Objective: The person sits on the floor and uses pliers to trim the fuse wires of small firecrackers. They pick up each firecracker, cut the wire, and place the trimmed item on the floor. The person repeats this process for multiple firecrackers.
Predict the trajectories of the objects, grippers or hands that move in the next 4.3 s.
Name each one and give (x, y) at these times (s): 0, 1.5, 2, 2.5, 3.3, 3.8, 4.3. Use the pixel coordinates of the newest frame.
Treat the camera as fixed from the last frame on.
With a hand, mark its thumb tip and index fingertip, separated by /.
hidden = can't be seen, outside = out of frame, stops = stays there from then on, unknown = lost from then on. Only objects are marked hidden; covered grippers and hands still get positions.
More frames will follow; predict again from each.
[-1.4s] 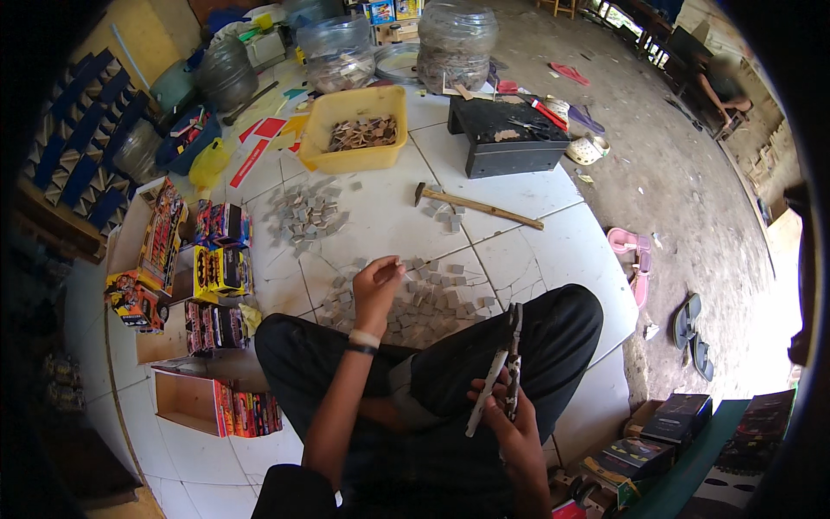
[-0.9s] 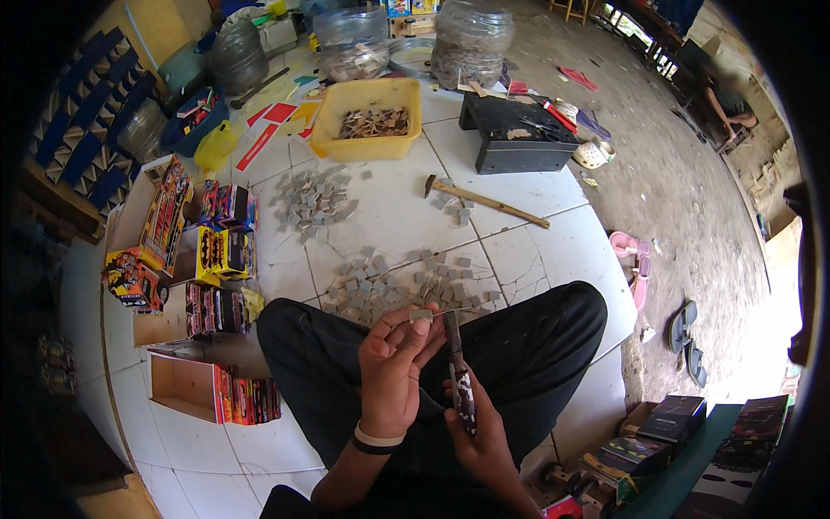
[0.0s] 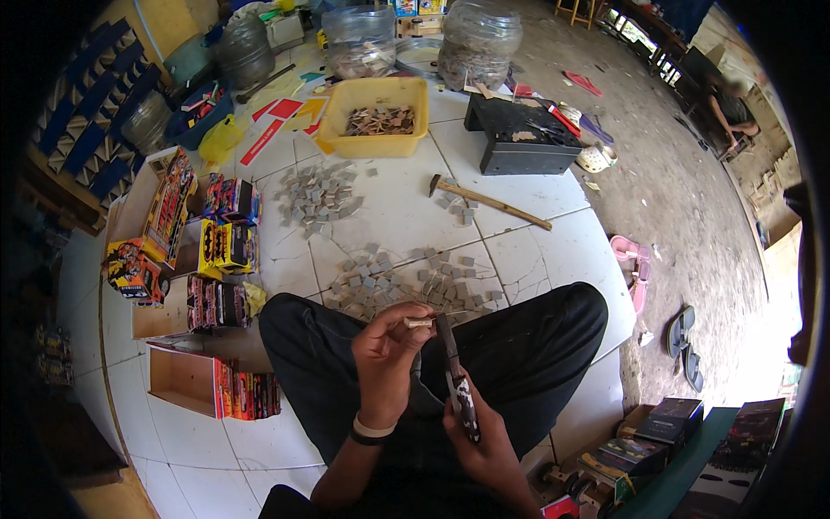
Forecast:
metal pliers with worn handles: (456, 374) (438, 387) (430, 383) (444, 372) (434, 380) stops
small gray square firecracker: (418, 322) (395, 337) (398, 336) (371, 316) (375, 321) stops
left hand: (427, 329)/(421, 307) (402, 336)/(388, 326) (402, 330)/(397, 318) (367, 314)/(368, 296) (375, 318)/(379, 304) (386, 318)/(385, 298) (396, 334)/(382, 312)
right hand: (447, 419)/(455, 368) (431, 437)/(448, 370) (438, 431)/(445, 365) (442, 418)/(456, 355) (433, 421)/(441, 360) stops

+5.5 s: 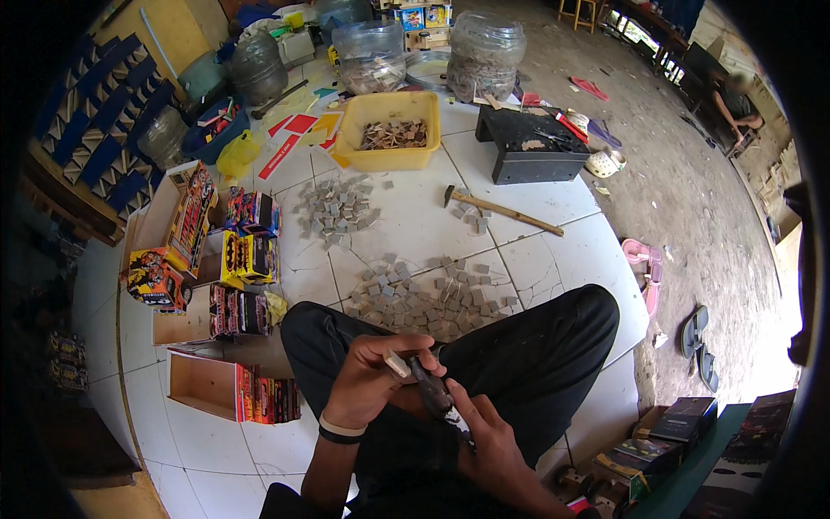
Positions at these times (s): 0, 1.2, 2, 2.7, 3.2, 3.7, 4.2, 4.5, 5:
metal pliers with worn handles: (441, 400) (448, 385) (459, 388) (523, 353) (512, 358) (471, 370) (470, 371) (469, 373) (458, 374)
small gray square firecracker: (397, 365) (414, 349) (435, 345) hidden hidden hidden hidden hidden hidden
small gray square firecracker: hidden hidden hidden hidden (441, 266) (440, 314) (442, 319) (441, 322) (433, 322)
left hand: (414, 371)/(426, 334) (413, 356)/(417, 343) (433, 351)/(435, 343) (449, 251)/(441, 242) (443, 265)/(440, 256) (432, 322)/(426, 308) (434, 326)/(430, 315) stops
right hand: (461, 441)/(450, 378) (444, 438)/(432, 400) (429, 429)/(435, 430) (504, 384)/(499, 372) (489, 397)/(491, 376) (457, 413)/(466, 376) (457, 414)/(466, 376) (457, 413)/(467, 374) (469, 417)/(473, 354)

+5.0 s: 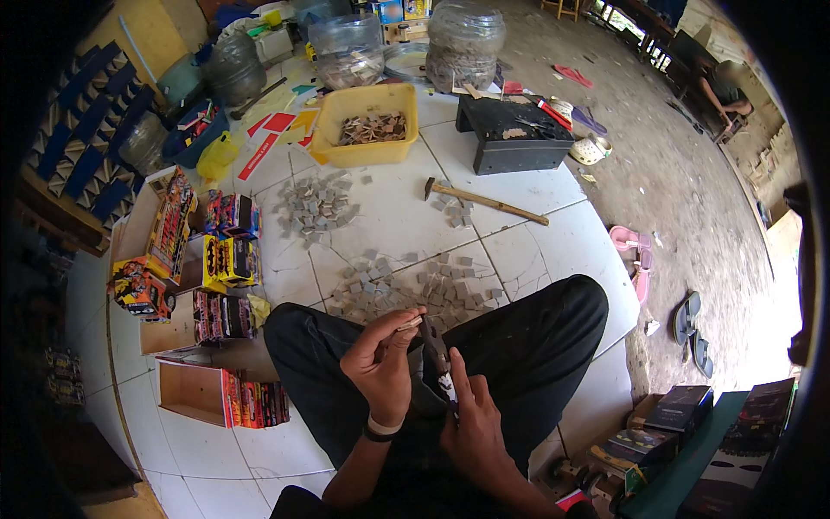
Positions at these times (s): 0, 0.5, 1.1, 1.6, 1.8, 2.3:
metal pliers with worn handles: (442, 371) (463, 359) (455, 372) (459, 375) (451, 382) (442, 392)
small gray square firecracker: (412, 320) (392, 313) (402, 321) (404, 322) (406, 329) (398, 336)
left hand: (410, 325)/(408, 313) (385, 315)/(385, 300) (395, 316)/(397, 306) (392, 319)/(401, 302) (399, 339)/(431, 318) (404, 355)/(415, 339)
right hand: (456, 415)/(457, 351) (458, 403)/(469, 343) (456, 413)/(461, 352) (453, 418)/(459, 360) (455, 435)/(440, 396) (453, 427)/(445, 367)

